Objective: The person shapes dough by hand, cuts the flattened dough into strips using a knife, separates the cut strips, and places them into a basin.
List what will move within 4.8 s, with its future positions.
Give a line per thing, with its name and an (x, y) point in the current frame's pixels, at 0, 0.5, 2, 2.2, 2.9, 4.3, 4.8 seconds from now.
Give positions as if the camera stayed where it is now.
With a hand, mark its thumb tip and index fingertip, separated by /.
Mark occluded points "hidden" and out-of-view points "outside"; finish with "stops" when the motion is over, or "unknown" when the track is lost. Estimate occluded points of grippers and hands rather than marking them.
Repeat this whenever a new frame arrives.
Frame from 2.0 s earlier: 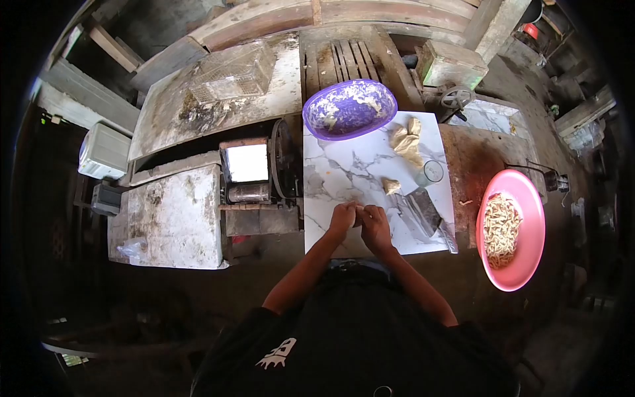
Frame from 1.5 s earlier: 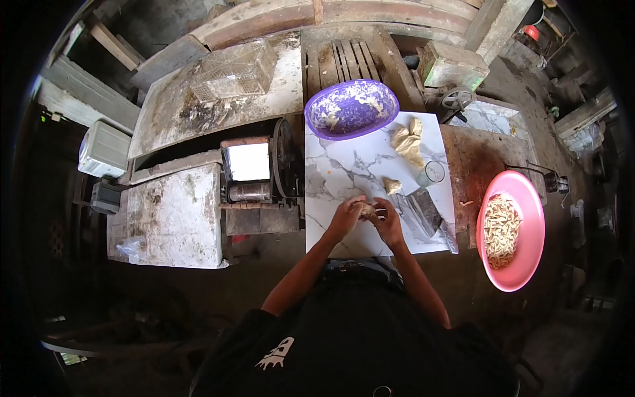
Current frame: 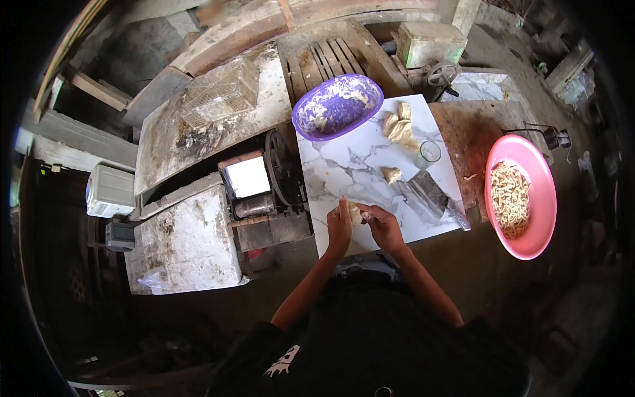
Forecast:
flattened dough piece: (353, 212) (361, 222) (355, 236) (377, 223) (419, 232) (376, 211) hidden
left hand: (343, 196)/(357, 213) (351, 196)/(351, 218) (357, 228)/(357, 237) (373, 217)/(377, 227) (401, 207)/(410, 225) (375, 211)/(372, 201) (373, 210)/(366, 195)
right hand: (360, 222)/(359, 206) (364, 229)/(364, 218) (362, 241)/(362, 229) (385, 237)/(383, 210) (412, 230)/(406, 211) (379, 208)/(378, 205) (380, 205)/(377, 195)

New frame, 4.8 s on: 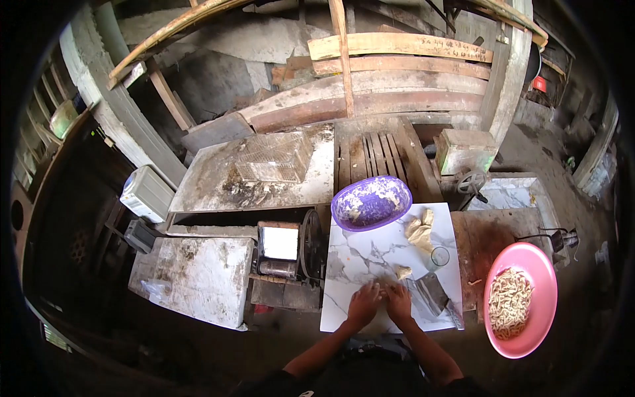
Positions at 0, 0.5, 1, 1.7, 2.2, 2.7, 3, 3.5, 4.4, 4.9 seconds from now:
clear drinking glass: (438, 258) (438, 258) (438, 258) (438, 254) (378, 291) (376, 291) (378, 294) (371, 295) (371, 290) (373, 289)
left hand: (379, 298)/(376, 285) (377, 309)/(379, 291) (395, 311)/(390, 288) (383, 304)/(382, 287) (369, 304)/(366, 286) (387, 328)/(389, 310) (393, 330)/(387, 307) (393, 334)/(388, 311) (389, 326)/(383, 305) (391, 327)/(383, 307)
right hand: (386, 296)/(386, 287) (387, 305)/(389, 288) (419, 281)/(426, 280) (427, 261)/(442, 247) (379, 305)/(384, 282) (379, 280)/(381, 269) (380, 285)/(380, 272) (373, 281)/(373, 267) (366, 271)/(368, 255) (367, 266)/(370, 250)

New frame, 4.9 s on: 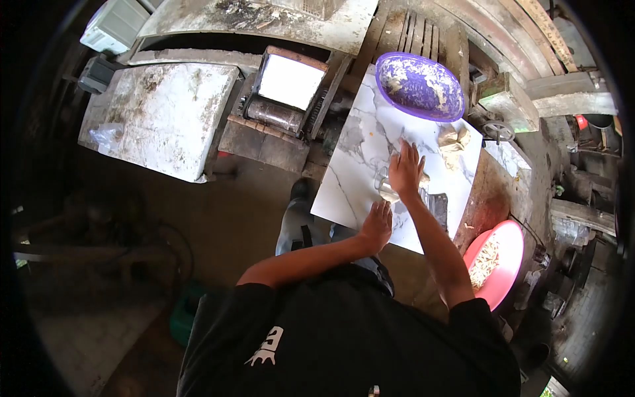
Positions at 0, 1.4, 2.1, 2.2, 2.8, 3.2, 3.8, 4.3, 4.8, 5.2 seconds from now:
clear drinking glass: (390, 186) hidden (383, 198) (379, 206) (391, 185) stops
left hand: (387, 233)/(388, 208) (372, 255)/(376, 227) (369, 255)/(378, 226) (367, 259)/(376, 231) (367, 253)/(377, 227) (369, 254)/(376, 226) (386, 224)/(395, 194) (386, 235)/(402, 208) (379, 236)/(393, 207) (384, 232)/(394, 203)
right hand: (393, 155)/(403, 139) (386, 163)/(400, 145) (382, 185)/(395, 171) (372, 203)/(387, 185) (398, 156)/(416, 146) (384, 172)/(400, 159) (390, 152)/(409, 140) (390, 153)/(408, 143) (389, 164)/(399, 148) (398, 160)/(397, 149)

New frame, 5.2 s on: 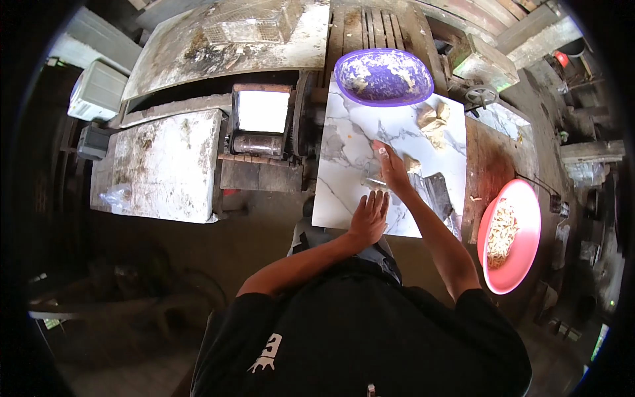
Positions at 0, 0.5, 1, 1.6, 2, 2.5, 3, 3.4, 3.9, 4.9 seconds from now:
flattened dough piece: hidden hidden (381, 187) (385, 189) (384, 189) (385, 181) (397, 176) (404, 182) stops
clear drinking glass: (376, 183) (371, 178) (366, 174) (379, 163) (405, 147) (413, 135) stops
left hand: (386, 226)/(388, 195) (393, 216)/(381, 191) (377, 178)/(380, 184) (382, 190)/(384, 185) (374, 188)/(379, 182) (368, 170)/(380, 170) (389, 180)/(391, 168) (389, 181)/(395, 171) (384, 171)/(385, 167) (393, 173)/(393, 169)
right hand: (379, 153)/(376, 143) (363, 153)/(366, 138) (360, 148)/(364, 134) (372, 172)/(377, 146) (401, 143)/(412, 125) (404, 141)/(426, 119) (398, 184)/(394, 176) (407, 186)/(403, 178) (416, 179)/(411, 175) (407, 179)/(400, 170)

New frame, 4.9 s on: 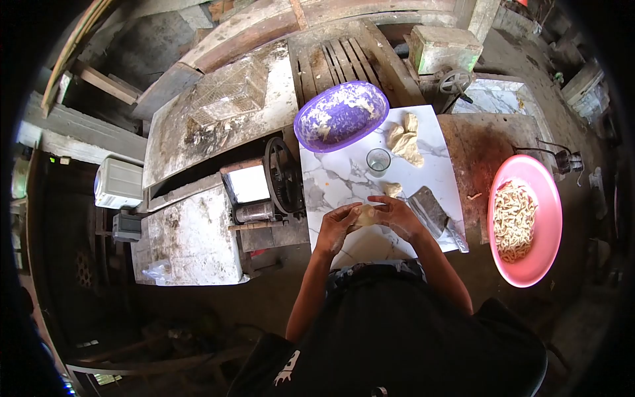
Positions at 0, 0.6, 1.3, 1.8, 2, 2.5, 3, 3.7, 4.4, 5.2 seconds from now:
left hand: (357, 210)/(361, 205) (363, 219)/(362, 205) (342, 211)/(346, 209) (355, 221)/(348, 206) (371, 241)/(367, 221) (371, 241)/(364, 217) (390, 239)/(381, 212) (402, 231)/(384, 210) (394, 239)/(372, 223) (395, 239)/(373, 221)
right hand: (372, 211)/(367, 204) (373, 212)/(370, 209) (386, 215)/(382, 208) (391, 213)/(392, 205) (376, 232)/(371, 215) (376, 235)/(375, 215) (439, 229)/(454, 214) (439, 228)/(453, 205) (379, 234)/(373, 215) (354, 227)/(356, 207)

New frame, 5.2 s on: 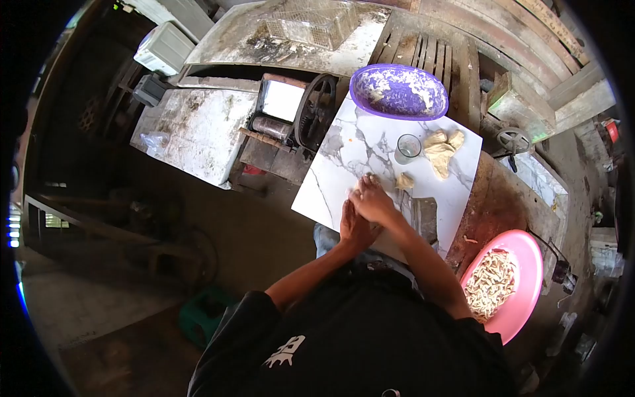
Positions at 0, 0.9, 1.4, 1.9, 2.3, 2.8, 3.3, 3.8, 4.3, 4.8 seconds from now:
flattened dough piece: (365, 185) (369, 190) (375, 193) (370, 192) (375, 194) hidden hidden hidden hidden hidden
steel cleaver knife: (425, 220) (425, 220) (425, 220) (421, 223) (396, 224) (380, 202) (381, 194) (382, 187) (381, 193) (380, 213)
left hand: (380, 225)/(371, 196) (369, 224)/(360, 192) (376, 208)/(371, 180) (386, 228)/(389, 199) (376, 197)/(379, 189) (375, 201)/(382, 195) stops
right hand: (351, 191)/(363, 176) (359, 207)/(369, 188) (408, 222)/(417, 209) (424, 256)/(442, 247) (387, 250)/(400, 247) (371, 233)/(383, 227) (374, 224)/(385, 220) (374, 219)/(386, 213) (373, 227)/(385, 220) (372, 244)/(382, 241)

